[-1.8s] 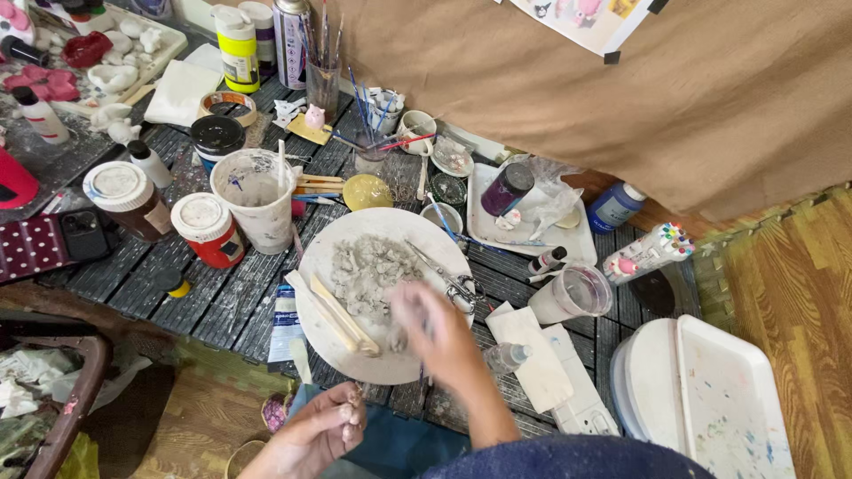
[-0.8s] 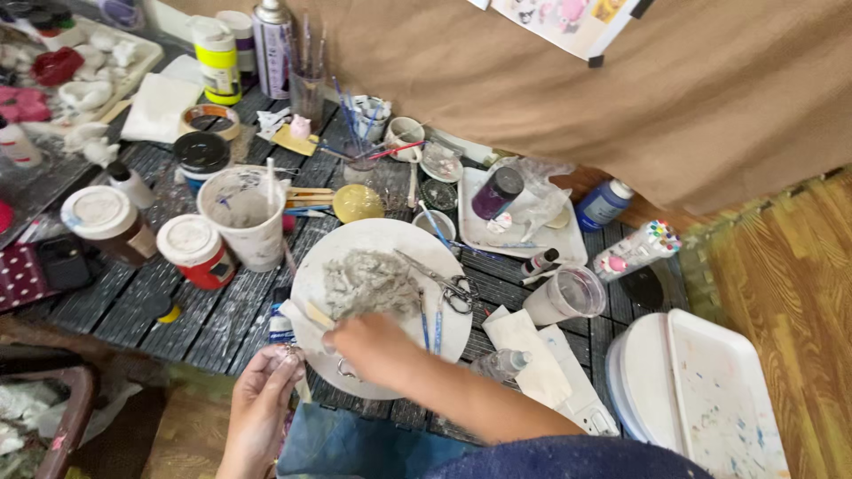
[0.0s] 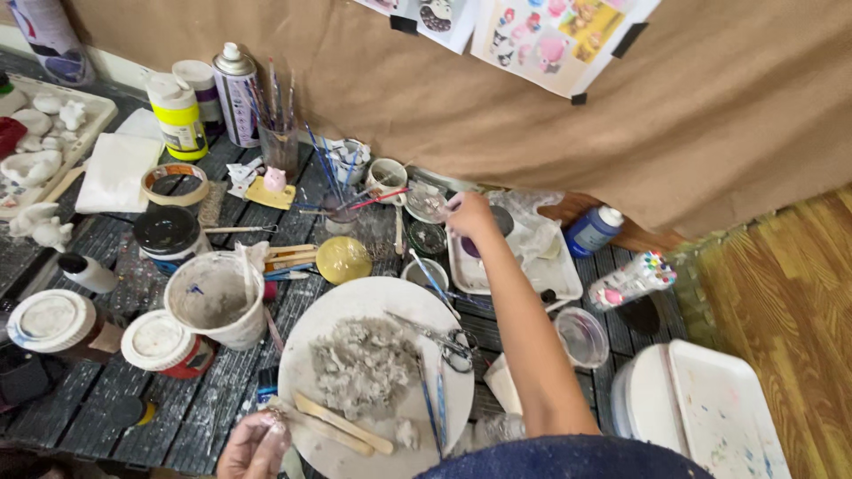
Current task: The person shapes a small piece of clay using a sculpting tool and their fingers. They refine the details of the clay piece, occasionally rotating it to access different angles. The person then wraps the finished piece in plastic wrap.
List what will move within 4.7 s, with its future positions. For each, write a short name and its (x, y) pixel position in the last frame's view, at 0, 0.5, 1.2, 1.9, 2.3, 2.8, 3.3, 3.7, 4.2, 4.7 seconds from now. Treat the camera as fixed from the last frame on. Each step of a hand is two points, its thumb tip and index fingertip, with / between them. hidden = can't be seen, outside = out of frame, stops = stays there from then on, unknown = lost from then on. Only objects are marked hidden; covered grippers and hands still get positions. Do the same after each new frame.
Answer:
small clay piece with metal ring: (276, 410) (286, 410) (292, 434) (306, 433) (316, 431) (355, 455) (404, 475) outside outside outside
left hand: (277, 430)/(272, 414) (286, 428)/(282, 412) (274, 452)/(286, 428) (306, 453)/(303, 439) (318, 449)/(313, 433) (354, 475)/(350, 466) outside outside outside outside
right hand: (444, 214)/(447, 211) (407, 269)/(411, 260) (344, 332)/(338, 330) (336, 334)/(336, 326) (331, 336)/(333, 331) (405, 474)/(394, 468) (424, 476)/(433, 466) outside/(432, 471) outside/(428, 476) outside

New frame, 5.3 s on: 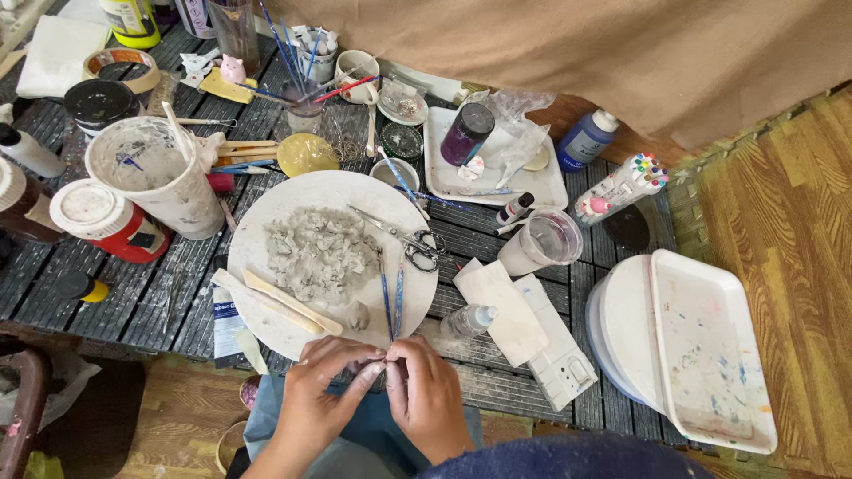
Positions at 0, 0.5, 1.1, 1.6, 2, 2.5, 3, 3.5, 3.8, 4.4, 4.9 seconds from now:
small clay piece with metal ring: (381, 359) (378, 365) (387, 370) (384, 364) (388, 365) (398, 376) (398, 371) (396, 375) (396, 384) stops
left hand: (374, 373)/(372, 354) (372, 375)/(371, 348) (376, 381)/(377, 368) (376, 381)/(376, 364) (359, 394)/(378, 357) (391, 391)/(391, 376) (389, 387)/(388, 369) (391, 386)/(386, 370) (394, 398)/(392, 386) (386, 397)/(388, 377) (393, 397)/(392, 379)
right hand: (389, 361)/(394, 353) (389, 369)/(389, 362) (402, 364)/(404, 357) (393, 372)/(391, 363) (394, 373)/(396, 364) (402, 373)/(403, 371) (408, 372)/(404, 368) (414, 376)/(405, 368) (407, 389)/(409, 384) (408, 382)/(405, 378) (405, 384)/(404, 377)

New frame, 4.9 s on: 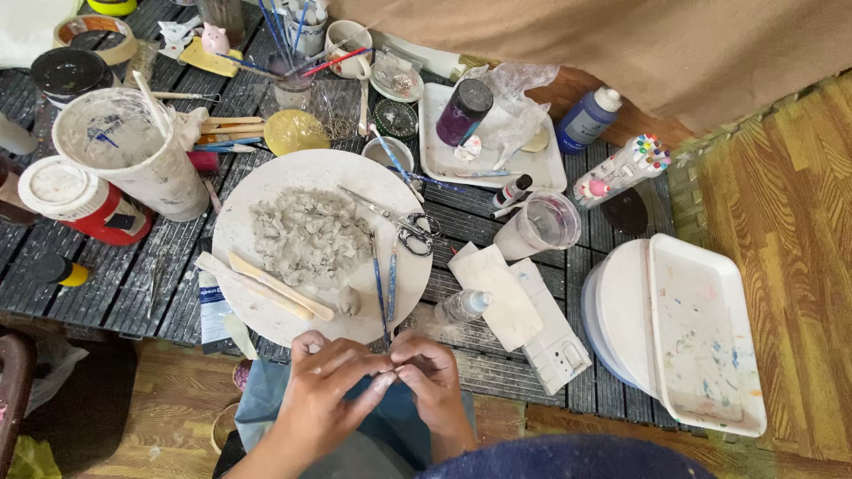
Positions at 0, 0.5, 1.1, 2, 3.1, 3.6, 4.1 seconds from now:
small clay piece with metal ring: (393, 366) (391, 367) (370, 360) (239, 317) (360, 161) stops
light blue brush with white tip: (394, 158) (394, 158) (394, 158) (394, 158) (416, 120) (443, 141) (443, 141)
thin dark blue paintbrush: (431, 181) (431, 181) (431, 181) (431, 181) (431, 181) (421, 171) (427, 126)
left hand: (387, 382)/(386, 365) (383, 382)/(378, 365) (364, 376)/(358, 361) (240, 323)/(248, 315) (370, 167)/(365, 161) stops
right hand: (400, 368)/(399, 361) (402, 356)/(404, 355) (379, 360)/(379, 353) (312, 227)/(315, 225) (424, 152)/(427, 153) (439, 207)/(444, 190) (414, 157)/(413, 158)

